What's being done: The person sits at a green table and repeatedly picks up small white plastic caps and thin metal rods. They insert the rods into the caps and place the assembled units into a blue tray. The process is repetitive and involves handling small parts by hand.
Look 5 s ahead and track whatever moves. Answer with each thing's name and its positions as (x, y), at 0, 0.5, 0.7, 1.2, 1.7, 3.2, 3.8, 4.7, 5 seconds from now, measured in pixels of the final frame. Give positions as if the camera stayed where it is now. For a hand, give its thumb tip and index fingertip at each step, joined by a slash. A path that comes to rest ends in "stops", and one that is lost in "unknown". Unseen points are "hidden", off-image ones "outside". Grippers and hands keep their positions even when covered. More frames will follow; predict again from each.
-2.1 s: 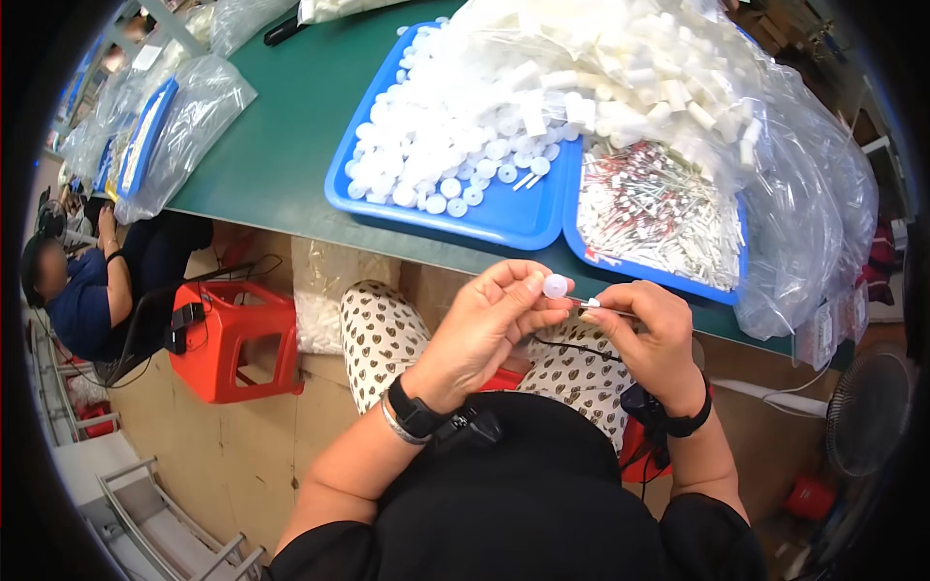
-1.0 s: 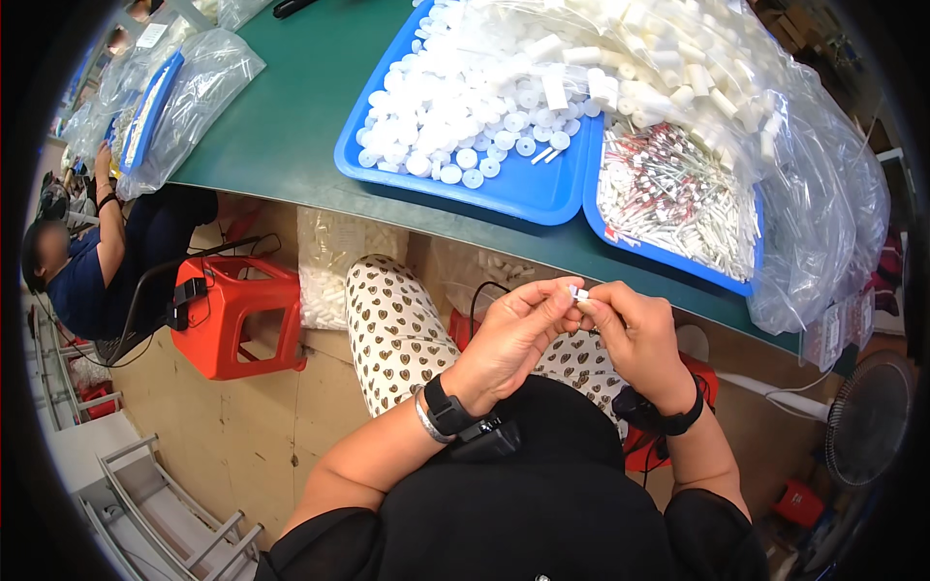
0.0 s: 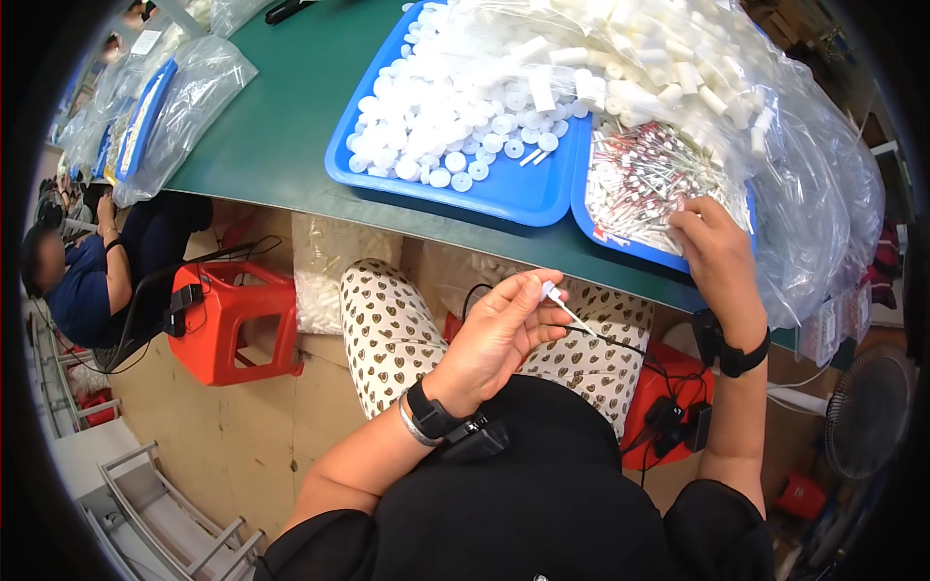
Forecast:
translucent white round cap: (548, 289) (535, 273) (534, 272) (549, 282) (563, 291) (540, 272) (551, 293) (553, 314) (549, 334)
thin wired rod with white head: (557, 296) (546, 275) (544, 274) (559, 283) (568, 294) (546, 280) (556, 304) hidden hidden
thin white sleeve: hidden (602, 296) (600, 295) (582, 295) hidden (561, 301) (566, 329) hidden hidden
white foam cylinder: hidden hidden hidden hidden hidden (698, 171) (585, 298) (562, 334) (565, 350)
left hand: (530, 281)/(557, 278) (521, 265)/(542, 251) (520, 265)/(539, 252) (539, 280)/(556, 260) (553, 292)/(566, 271) (524, 269)/(547, 257) (539, 297)/(560, 280) (543, 310)/(557, 297) (559, 347)/(570, 316)
right hand: (682, 231)/(680, 224) (614, 303)/(616, 295) (614, 299)/(617, 291) (593, 303)/(594, 294) (572, 309)/(571, 297) (690, 185)/(691, 154) (582, 317)/(578, 292) (577, 328)/(573, 326) (586, 352)/(590, 340)

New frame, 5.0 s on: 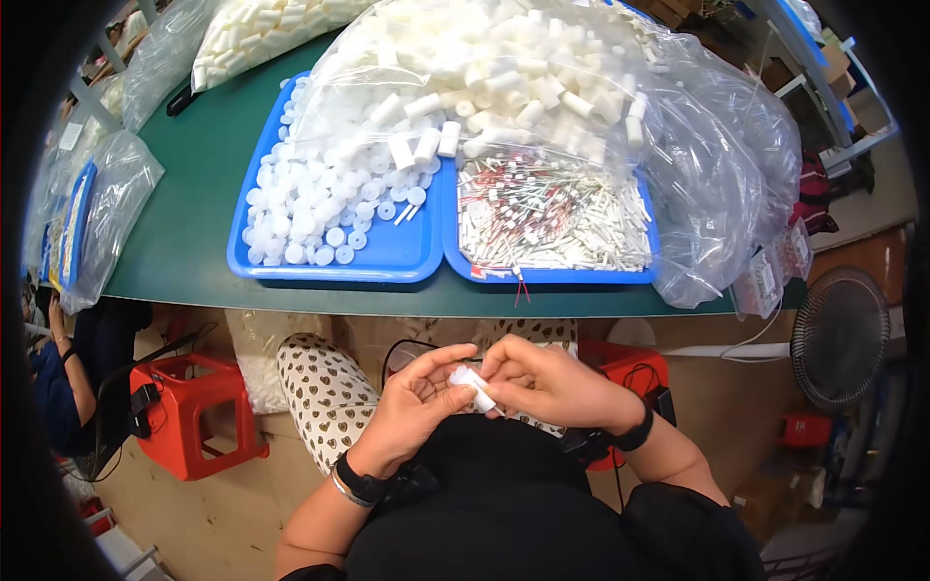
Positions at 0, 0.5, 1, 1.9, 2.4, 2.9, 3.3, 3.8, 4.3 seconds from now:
translucent white round cap: (456, 376) (434, 371) (429, 355) (419, 361) (449, 376) (433, 361) (420, 359) (417, 358) (414, 346)
white foam cylinder: (474, 388) (459, 383) (461, 361) (439, 355) (464, 372) (451, 360) (434, 362) (428, 362) (426, 359)
clear plastic tube housing: hidden hidden (509, 358) (471, 353) hidden hidden hidden hidden hidden
left hand: (467, 387)/(473, 355) (447, 363)/(461, 364) (445, 339)/(460, 347) (444, 354)/(445, 341) (481, 380)/(489, 338) (421, 345)/(460, 319) (407, 347)/(440, 326) (396, 345)/(437, 329) (392, 346)/(430, 329)
right hand: (493, 385)/(494, 373) (671, 258)/(668, 244) (524, 369)/(521, 341) (477, 365)/(476, 344) (473, 381)/(464, 365) (454, 371)/(449, 349) (431, 371)/(428, 354) (424, 371)/(421, 352) (428, 342)/(418, 363)

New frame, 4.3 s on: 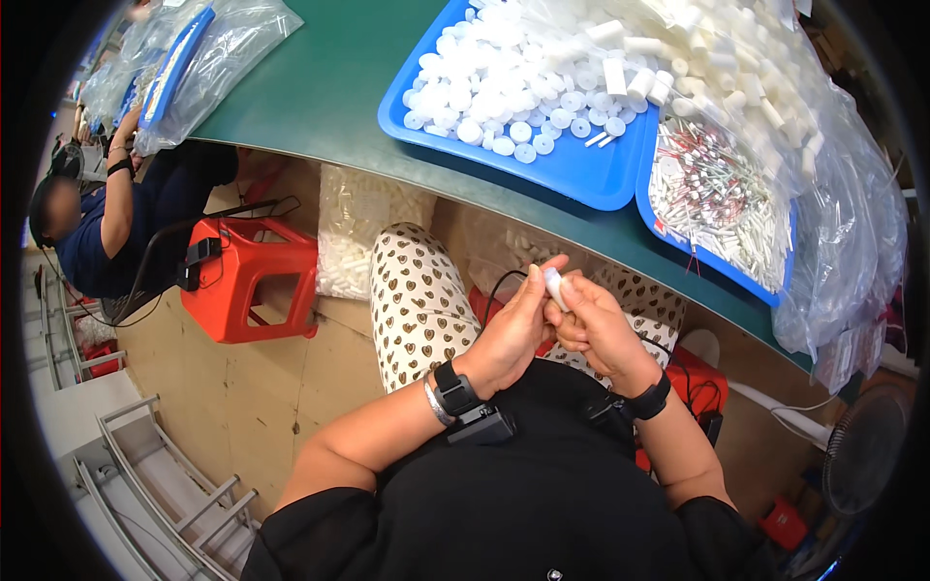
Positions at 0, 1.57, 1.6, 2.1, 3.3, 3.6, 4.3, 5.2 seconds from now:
translucent white round cap: hidden hidden hidden hidden hidden (568, 263) hidden (588, 283)
thin wired rod with white head: hidden hidden hidden hidden (617, 266) (606, 284) (604, 289) (594, 285)
left hand: (531, 267)/(567, 264) (530, 276)/(546, 283) (529, 270)/(543, 275) (554, 157)/(554, 143) (558, 241)/(573, 235) (547, 242)/(579, 244) (564, 261)/(579, 251) (575, 272)/(592, 271)
right hand: (570, 276)/(549, 294) (582, 306)/(587, 291) (588, 319)/(589, 301) (703, 255)/(688, 230) (623, 279)/(625, 280) (615, 294)/(619, 300) (613, 300)/(623, 303) (597, 294)/(601, 291)

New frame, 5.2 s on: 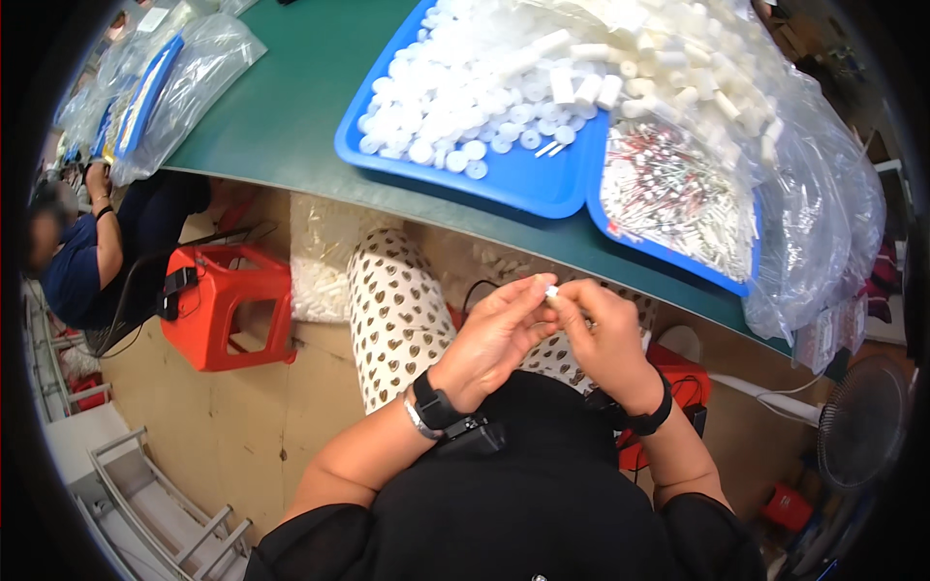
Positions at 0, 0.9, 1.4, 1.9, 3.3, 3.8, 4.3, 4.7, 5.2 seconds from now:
translucent white round cap: (546, 290) (548, 273) (537, 256) (562, 279) (513, 276) (513, 277) (516, 279) stops
thin wired rod with white head: (552, 292) (555, 279) (547, 262) (571, 283) (520, 283) (520, 282) (523, 286) stops
thin white sleeve: hidden hidden (601, 293) (584, 292) (535, 298) (535, 297) (538, 302) stops
clear bag of white foam cylinders: (641, 51) (641, 51) (641, 51) (641, 51) (646, 28) (645, 45) (631, 53) (649, 42) (652, 47)
left hand: (532, 282)/(550, 279) (534, 267)/(553, 262) (521, 255)/(542, 240) (552, 280)/(565, 259) (499, 269)/(520, 267) (500, 269)/(520, 267) unknown
right hand: (555, 301)/(559, 298) (709, 226)/(708, 222) (604, 303)/(603, 291) (595, 298)/(593, 291) (706, 48)/(723, 43) (715, 8)/(714, 13) (683, 68)/(693, 54) (711, 84)/(702, 66) (740, 80)/(744, 68)

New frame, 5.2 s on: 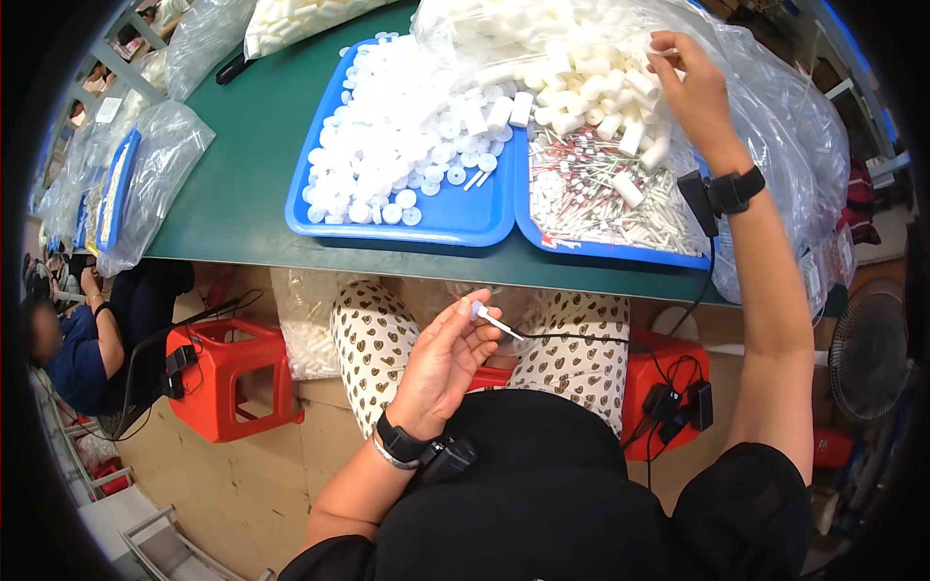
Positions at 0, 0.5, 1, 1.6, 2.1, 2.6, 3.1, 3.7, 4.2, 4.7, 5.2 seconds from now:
translucent white round cap: (477, 308) (482, 314) (502, 323) (505, 329) (474, 336) hidden hidden hidden (460, 326) (474, 335) (475, 335)
thin wired rod with white head: (484, 314) (491, 319) (507, 331) hidden hidden hidden hidden hidden hidden hidden hidden
thin white sleeve: (501, 325) (510, 335) (521, 351) hidden hidden hidden hidden hidden hidden hidden hidden
white foam cylinder: hidden (532, 312) (527, 346) (525, 347) (499, 351) (495, 348) (494, 343) (497, 328) (493, 325) (493, 330) (507, 332)
left hand: (459, 301)/(484, 294) (465, 312)/(497, 297) (487, 318)/(513, 316) (518, 343)/(519, 303) (486, 330)/(489, 336) (480, 329)/(483, 337) (481, 323)/(493, 326) (477, 313)/(493, 315) (476, 312)/(481, 315) (506, 329)/(499, 314) (504, 324)/(526, 293)
right hand: (652, 57)/(654, 42) (536, 325)/(532, 299) (532, 334)/(520, 332) (572, 315)/(563, 309) (745, 128)/(757, 131) (674, 64)/(685, 47) (695, 131)/(698, 103) (658, 237)/(675, 207) (534, 341)/(528, 316) (530, 338)/(523, 315) (507, 350)/(501, 327)

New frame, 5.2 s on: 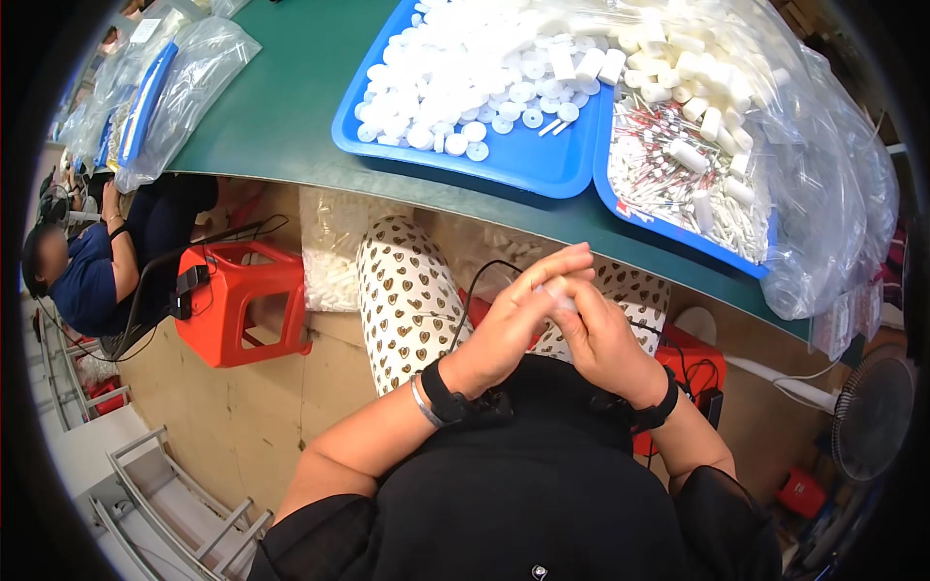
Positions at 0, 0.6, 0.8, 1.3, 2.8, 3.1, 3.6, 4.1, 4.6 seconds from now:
white foam cylinder: (559, 296) (537, 299) (543, 292) (544, 293) (526, 309) hidden hidden hidden hidden
clear bag of assembled white parts: (501, 247) (501, 247) (501, 247) (501, 247) (501, 247) (501, 247) (516, 267) (511, 275) (512, 279)
left hand: (559, 288)/(586, 259) (526, 276)/(553, 250) (522, 271)/(553, 247) (520, 266)/(554, 252) (516, 285)/(536, 284) (503, 274)/(513, 268) (508, 316)/(529, 296) (458, 333)/(445, 335) (441, 299)/(437, 291)
right hand: (554, 315)/(553, 290) (537, 308)/(539, 284) (540, 301)/(541, 273) (536, 299)/(542, 276) (524, 317)/(532, 300) (544, 295)/(561, 284) (530, 347)/(540, 322) (540, 297)/(548, 275) (542, 346)/(562, 336)

